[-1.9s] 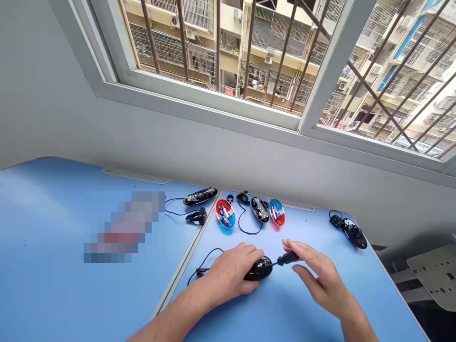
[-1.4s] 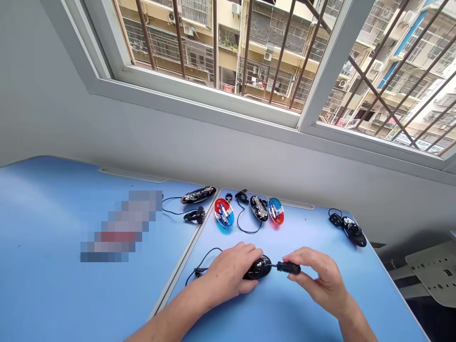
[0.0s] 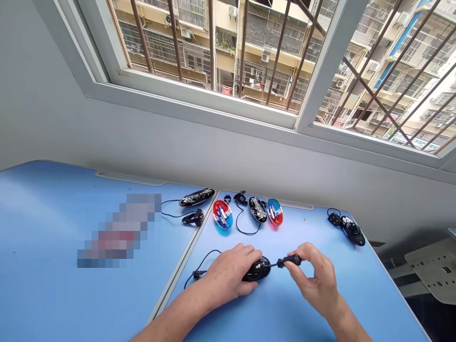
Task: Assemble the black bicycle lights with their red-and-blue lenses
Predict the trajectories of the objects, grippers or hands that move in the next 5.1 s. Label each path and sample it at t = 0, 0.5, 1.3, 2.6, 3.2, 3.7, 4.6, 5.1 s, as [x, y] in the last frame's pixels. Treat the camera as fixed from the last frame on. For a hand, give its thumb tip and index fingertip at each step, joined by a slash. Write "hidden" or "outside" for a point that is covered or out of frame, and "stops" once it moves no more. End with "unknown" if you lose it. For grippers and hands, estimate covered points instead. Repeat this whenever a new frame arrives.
black-handled screwdriver: [285, 261] [282, 265] [280, 265] [281, 273] [280, 271] [281, 275] [278, 275] [280, 280]
left hand: [248, 283]/[255, 274] [248, 283]/[257, 271] [248, 282]/[254, 275] [246, 283]/[256, 273] [251, 286]/[253, 274] [251, 289]/[252, 275] stops
right hand: [290, 262]/[293, 263] [297, 270]/[284, 257] [286, 269]/[283, 262] [288, 275]/[279, 272] [285, 275]/[280, 269] [295, 277]/[280, 271] [284, 279]/[276, 267] [287, 284]/[274, 276]

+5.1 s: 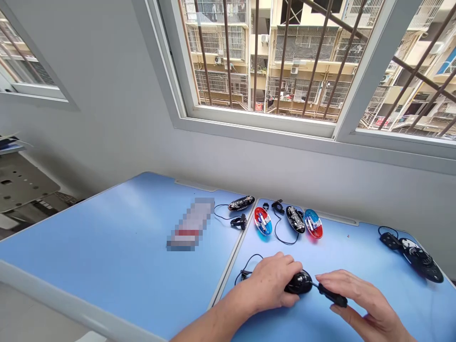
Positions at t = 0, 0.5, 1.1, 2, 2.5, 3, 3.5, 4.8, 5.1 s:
black-handled screwdriver: [328, 294] [333, 281] [339, 277] [331, 277] [324, 279] [326, 284] [331, 274] [330, 282] [327, 283]
left hand: [295, 300]/[295, 285] [290, 291]/[299, 280] [290, 290]/[298, 280] [289, 292]/[298, 281] [296, 302]/[296, 283] [295, 301]/[294, 286] [289, 291]/[299, 280] stops
right hand: [336, 301]/[322, 288] [339, 288]/[329, 273] [344, 282]/[339, 270] [330, 281]/[327, 271] [344, 286]/[328, 266] [342, 292]/[327, 278] [336, 278]/[333, 268] [341, 292]/[327, 276] [336, 288]/[322, 276]

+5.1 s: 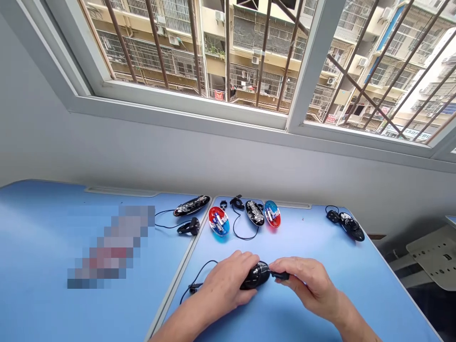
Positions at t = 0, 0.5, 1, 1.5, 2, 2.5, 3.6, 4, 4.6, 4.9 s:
black-handled screwdriver: [278, 275] [281, 266] [284, 268] [282, 276] [283, 271] [288, 264] [278, 248] [284, 252] [289, 265] [288, 267]
left hand: [246, 289]/[256, 277] [247, 291]/[257, 275] [246, 291]/[258, 276] [246, 290]/[258, 274] [247, 291]/[257, 275] [250, 291]/[259, 272] [236, 295]/[251, 266] [247, 298]/[259, 263] [248, 293]/[256, 267] [244, 297]/[254, 275]
right hand: [286, 277]/[272, 270] [282, 272]/[280, 258] [297, 269]/[287, 261] [289, 281]/[280, 273] [293, 277]/[280, 263] [296, 269]/[289, 259] [289, 250]/[286, 242] [296, 249]/[292, 238] [298, 262]/[294, 254] [297, 264]/[292, 258]

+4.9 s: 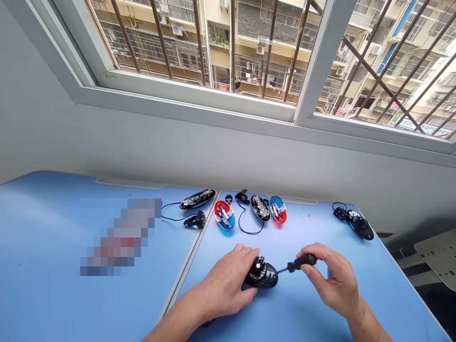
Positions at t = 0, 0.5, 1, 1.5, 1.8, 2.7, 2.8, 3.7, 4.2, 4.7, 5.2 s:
black-handled screwdriver: [296, 264] [291, 268] [288, 265] [284, 246] [283, 257] [288, 276] [288, 279] [287, 273] [288, 277] [298, 274] [304, 256]
black bicycle light with wired switch: [260, 274] [259, 271] [260, 273] [261, 273] [259, 270] [260, 270] [261, 270] [261, 269] [262, 270] [261, 267] [256, 263]
left hand: [250, 291]/[259, 270] [253, 296]/[263, 262] [253, 289]/[262, 273] [254, 288]/[264, 273] [253, 284]/[263, 267] [255, 282]/[263, 267] [256, 283]/[263, 268] [258, 282]/[265, 264] [257, 279]/[265, 267] [253, 282]/[266, 261] [249, 280]/[262, 256]
right hand: [305, 262]/[300, 256] [301, 269]/[295, 262] [300, 278]/[292, 267] [302, 272]/[292, 253] [299, 272]/[288, 256] [285, 269]/[285, 262] [286, 267]/[286, 262] [298, 273]/[287, 262] [291, 280]/[282, 271] [293, 274]/[287, 267] [309, 251]/[314, 253]

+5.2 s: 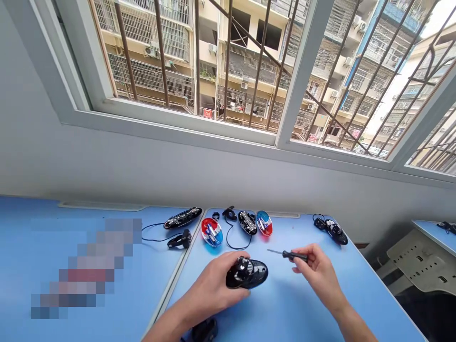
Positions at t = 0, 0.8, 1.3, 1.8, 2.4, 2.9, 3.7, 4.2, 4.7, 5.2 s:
black-handled screwdriver: [289, 255] [253, 270] stops
black bicycle light with wired switch: [247, 273] [255, 278] [259, 276] [253, 289] [251, 296] [249, 297] [252, 290] [253, 288] [253, 288] [327, 252]
left hand: [240, 290]/[252, 266] [251, 297]/[254, 276] [240, 316]/[248, 255] [243, 310]/[258, 288] [240, 315]/[255, 293] [231, 324]/[243, 295] [237, 310]/[245, 285] [217, 325]/[225, 274] unknown
right hand: [294, 254]/[299, 257] [281, 292]/[271, 259] [271, 292]/[268, 264] [261, 310]/[258, 273] [258, 311]/[256, 277] [260, 311]/[255, 281] [257, 317]/[256, 275] [260, 305]/[257, 278] [255, 310]/[259, 282] [328, 261]/[328, 247]

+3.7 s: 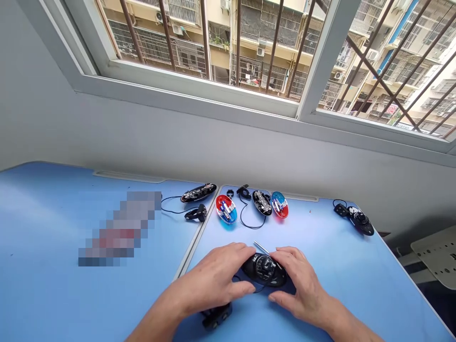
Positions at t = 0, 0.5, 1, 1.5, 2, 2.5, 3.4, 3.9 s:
black bicycle light with wired switch: [264, 270] [264, 268] [263, 267] [344, 240] [335, 219] [339, 218] [345, 225] [345, 225]
left hand: [249, 287]/[257, 264] [228, 298]/[237, 251] unknown
right hand: [269, 296]/[269, 256] [272, 286]/[270, 260] [266, 290]/[272, 263] [347, 251]/[349, 236] [335, 225]/[341, 215] [341, 228]/[346, 219] [351, 241]/[358, 234] [285, 221]/[286, 205]

